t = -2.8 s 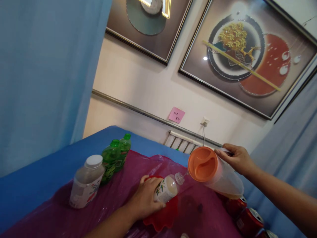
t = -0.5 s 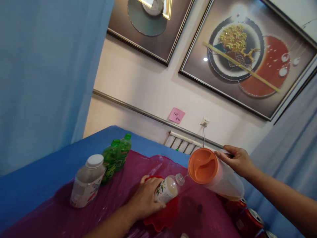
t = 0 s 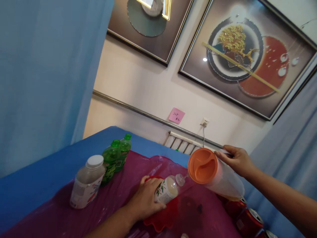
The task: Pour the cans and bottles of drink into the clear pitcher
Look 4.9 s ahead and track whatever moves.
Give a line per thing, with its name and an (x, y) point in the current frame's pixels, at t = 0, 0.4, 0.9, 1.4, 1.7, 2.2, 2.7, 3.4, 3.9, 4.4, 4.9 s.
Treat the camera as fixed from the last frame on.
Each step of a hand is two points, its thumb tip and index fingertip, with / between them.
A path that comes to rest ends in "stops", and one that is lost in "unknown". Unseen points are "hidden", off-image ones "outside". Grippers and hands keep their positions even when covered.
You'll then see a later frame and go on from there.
clear pitcher with orange lid: (217, 175) (217, 176) (217, 176) (217, 176) (217, 177) (217, 177) (216, 177) (215, 177) (215, 178) (204, 182) (198, 187)
left hand: (163, 211)/(167, 185) (164, 210)/(166, 186) (164, 211)/(166, 186) (164, 212)/(166, 186) (164, 211)/(166, 187) (164, 211)/(167, 186) (164, 212)/(167, 186) (164, 212)/(167, 187) (164, 212)/(167, 186) (164, 208)/(166, 183) (165, 196)/(164, 176)
right hand: (214, 152)/(231, 160) (214, 153)/(231, 160) (214, 153)/(230, 160) (213, 154)/(229, 161) (213, 154)/(229, 161) (213, 154)/(229, 161) (213, 155)/(228, 162) (212, 155)/(227, 162) (211, 156)/(226, 163) (213, 162)/(222, 173) (221, 181)/(217, 192)

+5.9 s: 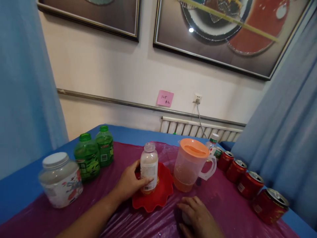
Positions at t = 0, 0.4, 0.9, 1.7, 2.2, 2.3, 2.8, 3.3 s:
clear bottle with green leaf label: (149, 169) (149, 170) (153, 178) (155, 178) stops
white bottle cap: (186, 217) (177, 208) (167, 168) (172, 171) stops
left hand: (151, 177)/(149, 163) (152, 180)/(149, 162) (151, 192)/(157, 168) stops
right hand: (185, 226)/(175, 209) (179, 212)/(170, 196) (167, 174)/(172, 165) (172, 179)/(173, 168) (171, 179)/(171, 164) (172, 180)/(172, 165) (168, 190)/(175, 167) (172, 178)/(173, 165)

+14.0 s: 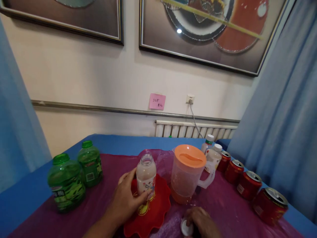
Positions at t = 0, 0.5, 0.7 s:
left hand: (145, 188)/(139, 169) (148, 192)/(145, 173) (146, 192)/(145, 174)
right hand: (185, 235)/(188, 228) (210, 177)/(210, 174) (207, 165)/(208, 178)

